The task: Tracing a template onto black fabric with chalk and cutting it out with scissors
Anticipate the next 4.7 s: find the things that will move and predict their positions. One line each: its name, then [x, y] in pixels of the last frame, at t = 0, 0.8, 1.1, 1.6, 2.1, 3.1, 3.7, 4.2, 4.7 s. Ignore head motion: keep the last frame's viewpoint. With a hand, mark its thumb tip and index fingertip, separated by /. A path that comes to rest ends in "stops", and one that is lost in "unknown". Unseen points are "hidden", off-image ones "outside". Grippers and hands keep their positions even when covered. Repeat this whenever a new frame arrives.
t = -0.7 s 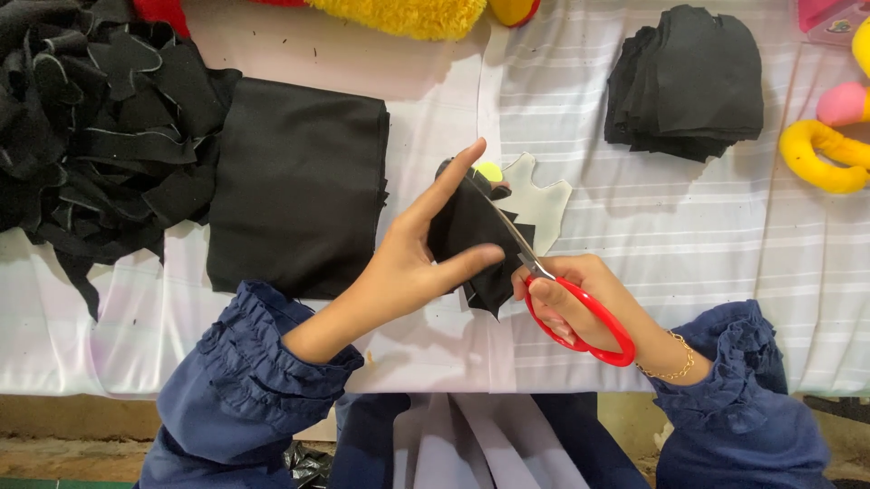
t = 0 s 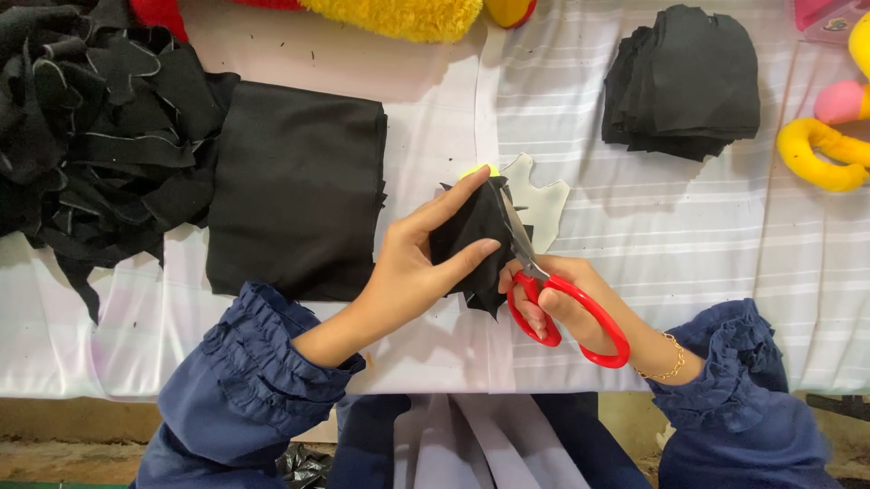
red-handled scissors: [544, 281] [541, 280] [542, 280] [545, 285] [546, 282] [538, 244] [547, 259] stops
black fabric cutout: [472, 231] [473, 228] [475, 227] [473, 234] [482, 243] [463, 230] [476, 247] [671, 207] [704, 73]
left hand: [493, 244]/[486, 169] [499, 250]/[479, 169] [500, 250]/[479, 169] [502, 260]/[468, 152] [511, 275]/[488, 166] [480, 222]/[478, 195] [511, 271]/[511, 221] [463, 215]/[478, 187] [465, 217]/[482, 192]
right hand: [540, 288]/[507, 299] [529, 276]/[526, 308] [525, 272]/[535, 309] [557, 302]/[511, 309] [544, 296]/[546, 323] [544, 274]/[542, 228] [514, 267]/[500, 246] [713, 168]/[699, 122] [775, 78]/[711, 60]

